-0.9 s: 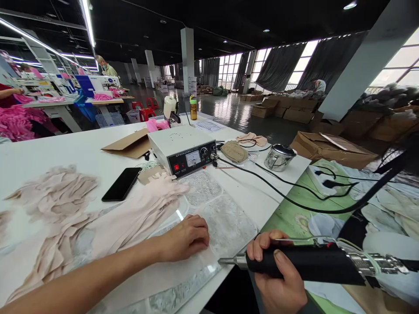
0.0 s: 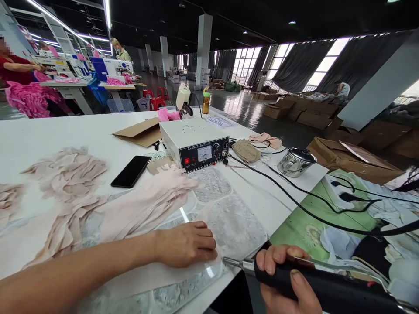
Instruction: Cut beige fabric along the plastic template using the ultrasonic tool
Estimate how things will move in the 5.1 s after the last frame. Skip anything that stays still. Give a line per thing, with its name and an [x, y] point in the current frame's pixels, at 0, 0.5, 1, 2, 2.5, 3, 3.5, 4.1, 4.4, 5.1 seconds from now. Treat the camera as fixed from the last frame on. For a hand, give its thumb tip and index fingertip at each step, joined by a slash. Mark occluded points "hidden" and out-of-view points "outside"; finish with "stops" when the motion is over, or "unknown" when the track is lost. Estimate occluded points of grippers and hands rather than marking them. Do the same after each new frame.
black handheld ultrasonic tool: [324, 286] [311, 278] [308, 276] [304, 272] [302, 270] [323, 277] [333, 286] [326, 287] [325, 286] [318, 283]
beige fabric piece: [167, 273] [168, 274] [170, 277] [169, 277] [169, 278] [168, 273] [173, 269] [174, 270] [173, 271] [178, 275]
left hand: [211, 256]/[214, 260] [214, 256]/[212, 261] [213, 258]/[213, 261] [214, 256]/[211, 257] [215, 258]/[213, 258] [214, 254]/[217, 255] [209, 250]/[218, 250] [207, 249]/[216, 249] [205, 248]/[216, 248] [202, 251]/[220, 251]

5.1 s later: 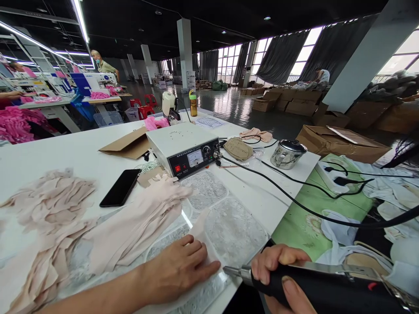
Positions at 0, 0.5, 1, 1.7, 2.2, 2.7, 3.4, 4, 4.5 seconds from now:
black handheld ultrasonic tool: [321, 290] [317, 287] [313, 283] [308, 278] [294, 266] [290, 264] [279, 253] [308, 283] [329, 302]
beige fabric piece: [177, 298] [177, 297] [177, 298] [177, 304] [175, 309] [174, 309] [176, 309] outside outside
left hand: [202, 266]/[220, 263] [198, 267]/[214, 258] [198, 265]/[212, 256] [200, 273]/[219, 264] [202, 275]/[219, 265] [202, 276]/[218, 265] [201, 280]/[218, 267] [201, 299]/[223, 285] [191, 288]/[208, 278]
right hand: [287, 273]/[285, 269] [289, 271]/[284, 270] [289, 270]/[284, 271] [286, 267]/[282, 266] [270, 254]/[269, 253] [262, 253]/[263, 258] [247, 240]/[250, 245] [281, 269]/[278, 266] [267, 273]/[270, 272]

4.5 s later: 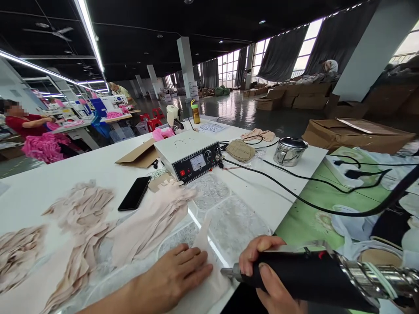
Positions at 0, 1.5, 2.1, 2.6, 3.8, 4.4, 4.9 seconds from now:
black handheld ultrasonic tool: [311, 277] hidden [260, 247] hidden [260, 249] [255, 245] [275, 266]
beige fabric piece: [190, 302] outside outside outside outside outside [178, 313]
left hand: [196, 275]/[212, 268] [200, 281]/[211, 268] [200, 280]/[209, 268] [199, 283]/[213, 269] [199, 284]/[211, 268] [199, 282]/[211, 267] [196, 270]/[208, 260]

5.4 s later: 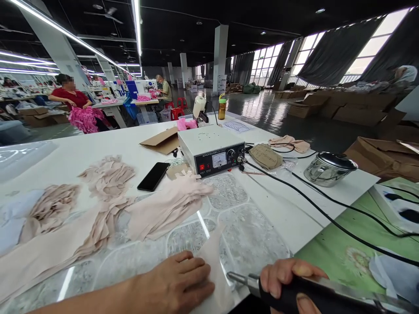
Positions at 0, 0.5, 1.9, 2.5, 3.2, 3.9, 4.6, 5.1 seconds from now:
black handheld ultrasonic tool: [311, 287] [312, 276] [295, 254] [295, 245] [292, 243] [292, 242] [290, 245] [285, 245]
beige fabric piece: [196, 301] [179, 305] [174, 283] [172, 281] stops
left hand: [203, 297]/[214, 289] [195, 283]/[209, 280] [204, 262]/[207, 262] [206, 262]/[207, 261] [207, 261]/[204, 262] [207, 259]/[203, 260] [206, 263]/[203, 262] [207, 263]/[202, 262]

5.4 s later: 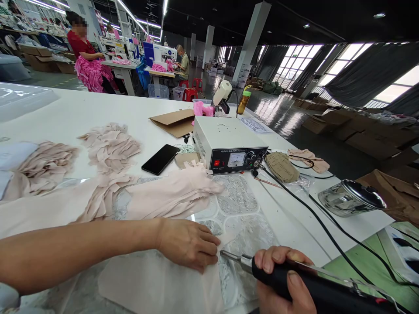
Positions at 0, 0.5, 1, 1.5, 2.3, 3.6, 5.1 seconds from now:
black handheld ultrasonic tool: [321, 289] [317, 286] [316, 285] [315, 284] [318, 276] [312, 278] [328, 304]
left hand: [207, 272]/[209, 266] [207, 273]/[208, 263] [206, 272]/[209, 260] [206, 273]/[206, 259] [206, 273]/[205, 258] [208, 271]/[205, 261] [207, 269]/[209, 263]
right hand: [291, 267]/[289, 261] [292, 268]/[290, 263] [289, 266]/[287, 262] [288, 264]/[287, 261] [281, 251]/[285, 245] [284, 257]/[282, 253] [295, 278]/[290, 272]

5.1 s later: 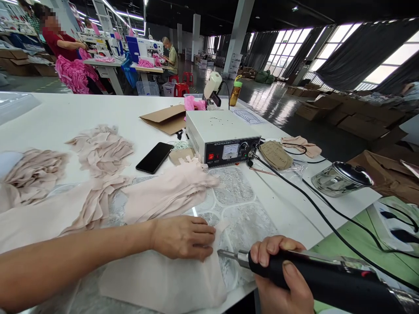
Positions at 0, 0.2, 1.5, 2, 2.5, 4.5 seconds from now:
black handheld ultrasonic tool: [318, 277] [315, 275] [304, 261] [307, 263] [298, 271] [295, 267]
right hand: [287, 257]/[283, 252] [286, 256]/[283, 252] [275, 245]/[275, 241] [277, 245]/[277, 244] [282, 259]/[278, 259] [269, 254]/[271, 256]

